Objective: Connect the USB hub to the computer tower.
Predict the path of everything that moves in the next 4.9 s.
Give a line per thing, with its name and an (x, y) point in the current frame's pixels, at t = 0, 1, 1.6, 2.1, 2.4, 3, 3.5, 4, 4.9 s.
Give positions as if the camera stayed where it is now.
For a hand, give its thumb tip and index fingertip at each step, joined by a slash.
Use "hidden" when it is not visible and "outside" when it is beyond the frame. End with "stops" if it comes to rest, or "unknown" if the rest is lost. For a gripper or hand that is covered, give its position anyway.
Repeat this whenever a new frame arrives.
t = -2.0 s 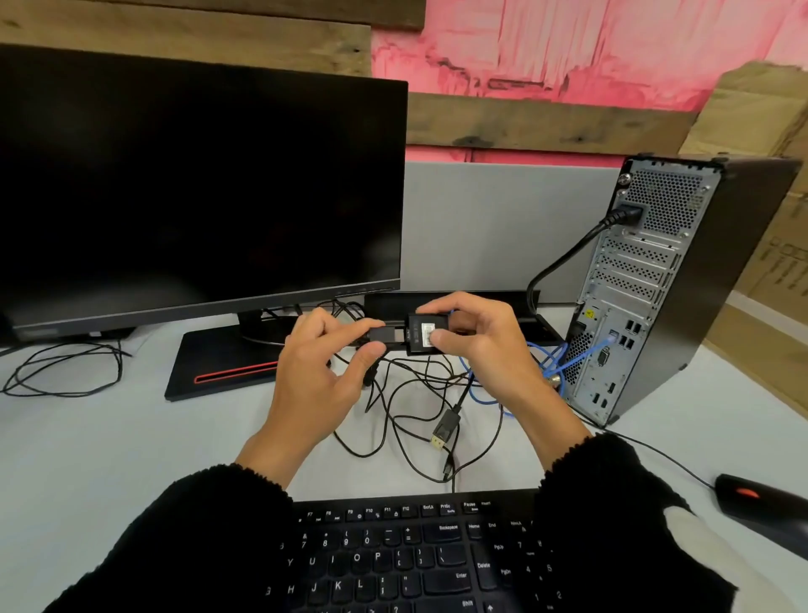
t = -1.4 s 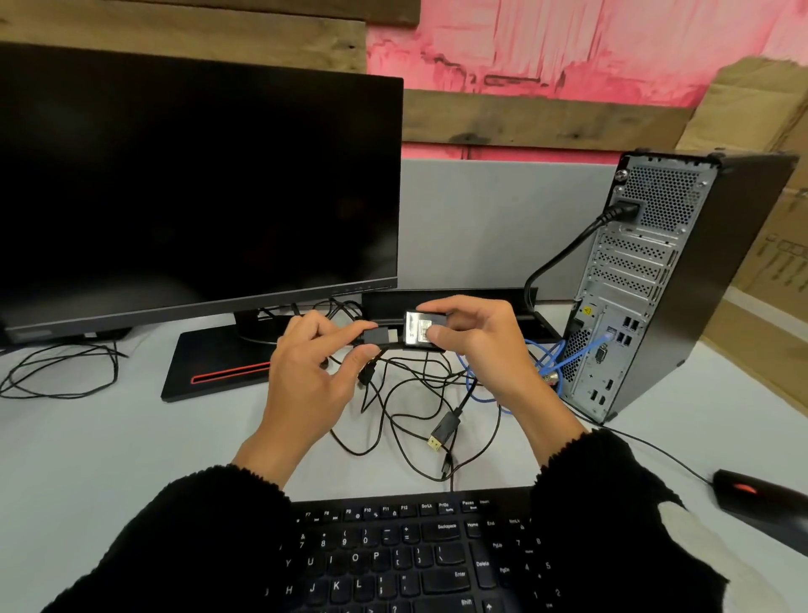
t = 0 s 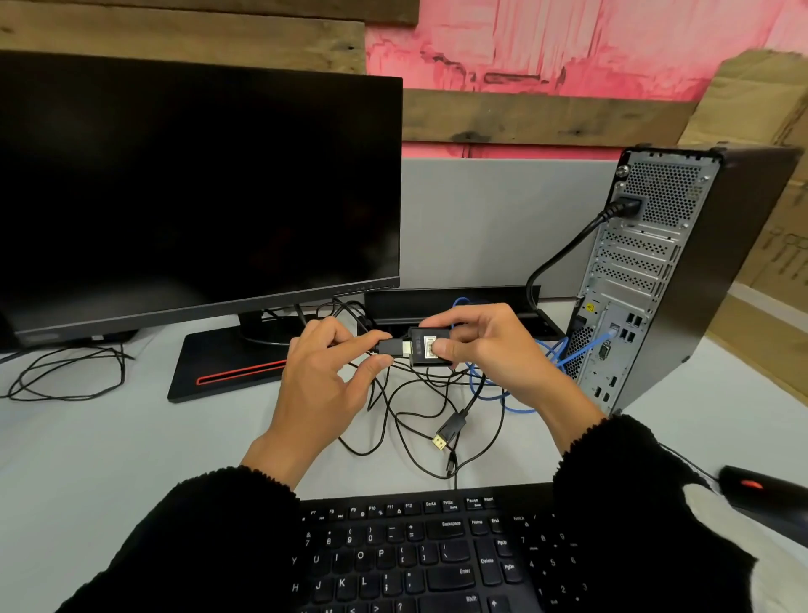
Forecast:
black square hub adapter: (431, 346) (430, 339) (428, 352) (435, 334) (424, 341) (427, 351) (427, 351) (426, 353) (378, 360)
black HDMI cable: (393, 348) (394, 344) (391, 351) (390, 347) (385, 344) (390, 353) (389, 354) (391, 353) (350, 367)
right hand: (436, 346)/(423, 324) (439, 336)/(422, 319) (430, 346)/(419, 327) (437, 349)/(435, 325) (428, 361)/(426, 335) (428, 378)/(428, 329) (427, 380)/(428, 328) (431, 383)/(430, 331) (421, 391)/(404, 343)

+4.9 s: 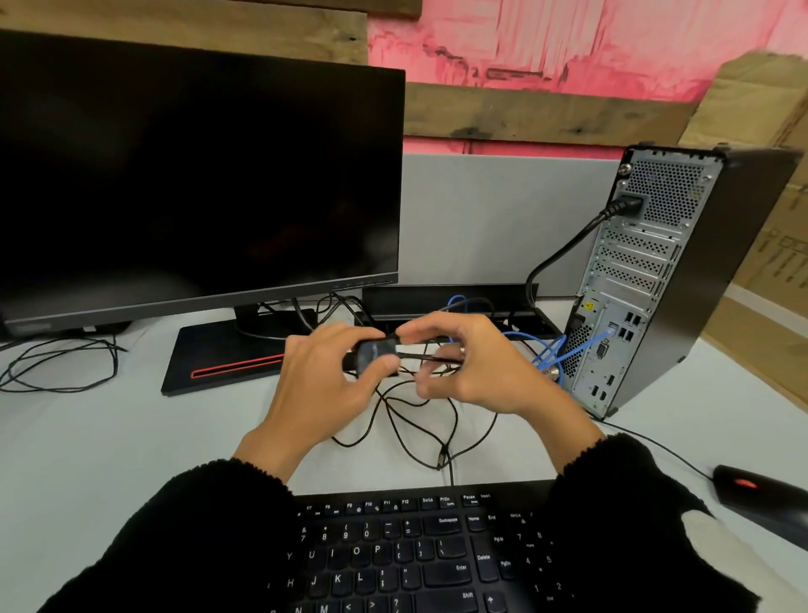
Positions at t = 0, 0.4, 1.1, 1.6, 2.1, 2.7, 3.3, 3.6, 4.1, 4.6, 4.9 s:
black square hub adapter: (376, 355) (351, 322) (405, 377) (424, 414) (425, 407) (441, 410) (454, 412) (454, 412) (440, 406) (450, 414) (450, 414)
black HDMI cable: (350, 361) (324, 326) (434, 403) (434, 403) (434, 403) (434, 403) (434, 403) (434, 403) (413, 407) (418, 415) (418, 415)
left hand: (397, 354)/(386, 337) (344, 317)/(350, 314) (558, 346)/(555, 359) (549, 393)/(545, 397) (544, 394)/(546, 410) (576, 392)/(570, 399) (520, 362)/(523, 364) (430, 362)/(433, 366) (407, 432)/(400, 407) (404, 385)/(410, 391) (346, 349)/(367, 344)
right hand: (419, 387)/(403, 339) (473, 332)/(461, 323) (559, 367)/(551, 329) (665, 194)/(699, 135) (677, 187)/(681, 152) (676, 185)/(678, 149) (657, 201)/(677, 149) (592, 253)/(599, 222) (435, 406)/(431, 404) (446, 388)/(452, 383) (444, 381)/(440, 393)

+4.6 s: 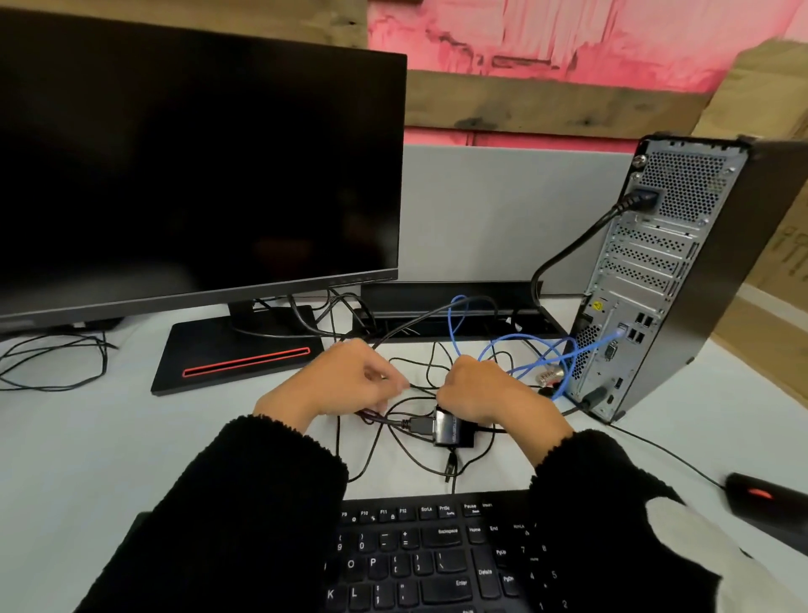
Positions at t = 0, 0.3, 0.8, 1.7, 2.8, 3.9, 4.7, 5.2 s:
thick black cable with metal plug: hidden (361, 360) (377, 333) (367, 303) (490, 306) (531, 342) (529, 333) (557, 374)
blue ethernet cable: (524, 356) (524, 356) (524, 356) (524, 356) (522, 361) (532, 373) (544, 365) (520, 328)
left hand: (403, 387)/(409, 393) (343, 349)/(365, 344) (367, 389)/(358, 384) (375, 311)/(357, 287) (504, 311)/(498, 302) (528, 326)/(533, 353) (556, 342)/(494, 376) (482, 322)/(473, 289)
right hand: (446, 390)/(453, 384) (444, 382)/(440, 395) (439, 360)/(447, 321) (428, 304)/(422, 297) (554, 369)/(545, 347) (521, 351)/(530, 347) (542, 364)/(535, 363) (570, 379)/(563, 376)

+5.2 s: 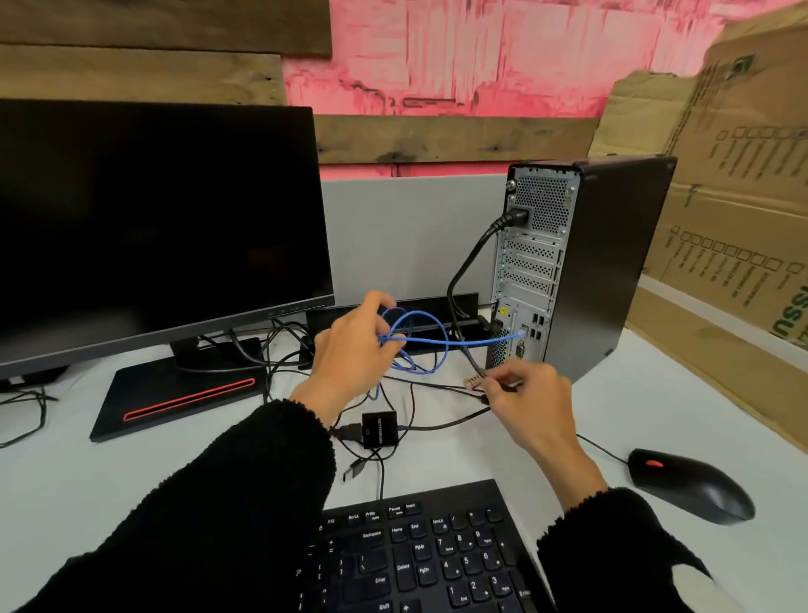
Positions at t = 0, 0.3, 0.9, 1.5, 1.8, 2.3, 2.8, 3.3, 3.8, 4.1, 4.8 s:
thick black cable with metal plug: (477, 378) (479, 388) (494, 399) (513, 392) (516, 392) (521, 390) (521, 390) (528, 389) (525, 389) (515, 393) (515, 393)
blue ethernet cable: (420, 340) (394, 332) (436, 363) stops
left hand: (404, 337)/(393, 308) (450, 386)/(463, 365) (468, 391)/(463, 390) (481, 416)/(481, 423) (478, 417)/(482, 423) (486, 406)/(489, 406) (484, 412)/(486, 418) (506, 388)/(497, 417) (504, 396)/(498, 415) (520, 413)/(510, 408) (345, 439)/(343, 431)
right hand: (487, 381)/(480, 379) (499, 404)/(476, 393) (551, 288)/(542, 281) (528, 215)/(548, 164) (529, 214)/(548, 165) (531, 217)/(548, 166) (529, 214)/(546, 167) (529, 209)/(546, 166) (531, 210)/(546, 167) (531, 213)/(546, 167) (382, 416)/(381, 398)

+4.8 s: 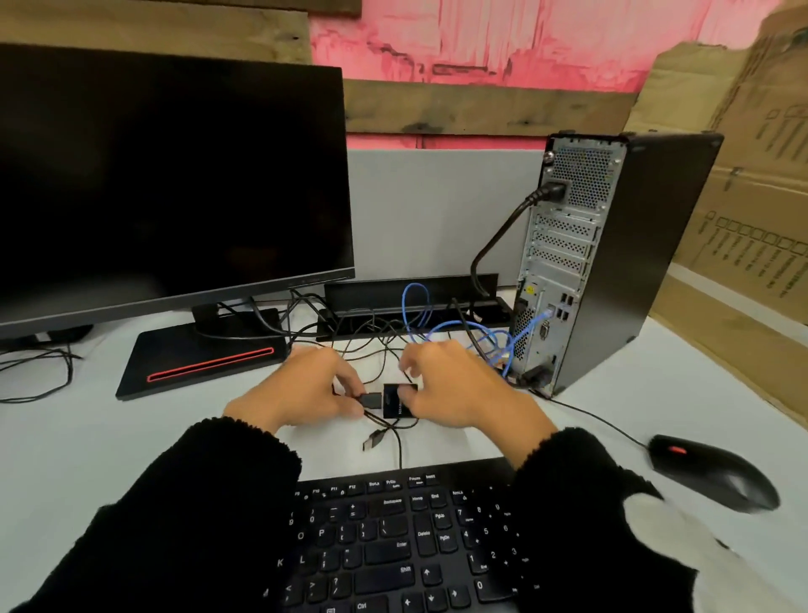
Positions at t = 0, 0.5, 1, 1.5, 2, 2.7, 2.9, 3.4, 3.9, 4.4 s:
black HDMI cable: (369, 401) (371, 383) (368, 401) (370, 413) (365, 409) stops
thin black USB cable: (372, 440) (372, 440) (372, 440) (376, 430) (372, 370) (456, 271) (497, 305) (554, 315) stops
left hand: (365, 410)/(363, 402) (368, 390)/(365, 387) (373, 383)/(353, 407) (360, 390)/(362, 399) (357, 392)/(360, 401) (441, 267)/(453, 294) (496, 297)/(496, 305) (552, 315)/(533, 312) (544, 312)/(540, 317) (538, 320)/(540, 321)
right hand: (404, 388)/(402, 372) (404, 388)/(407, 376) (402, 370)/(383, 383) (404, 388)/(392, 385) (411, 351)/(397, 342) (500, 196)/(500, 213) (569, 147)/(568, 136) (573, 180)/(592, 137) (566, 183)/(591, 135) (558, 175)/(588, 137)

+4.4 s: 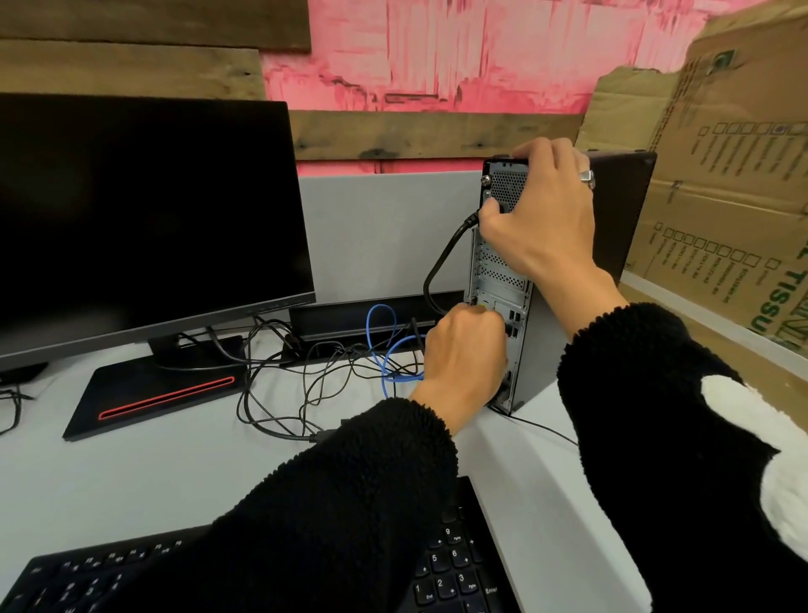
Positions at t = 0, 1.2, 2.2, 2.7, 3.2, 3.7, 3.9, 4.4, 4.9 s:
thin black USB cable: (328, 377) (328, 377) (323, 388) (317, 351) (319, 342) (320, 301) (382, 294) (452, 318) (477, 342)
left hand: (487, 337)/(490, 337) (313, 367)/(318, 382) (337, 399)/(337, 366) (270, 345)/(277, 356) (272, 343)/(280, 354) (296, 389)/(272, 292) (243, 342)/(287, 283) (443, 302)/(449, 320) (470, 334)/(475, 345)
right hand: (491, 197)/(517, 161) (482, 190)/(514, 152) (332, 393)/(319, 371) (376, 358)/(362, 354) (356, 348)/(360, 367) (375, 281)/(366, 276) (410, 280)/(393, 268) (467, 248)/(463, 245) (508, 212)/(529, 158)

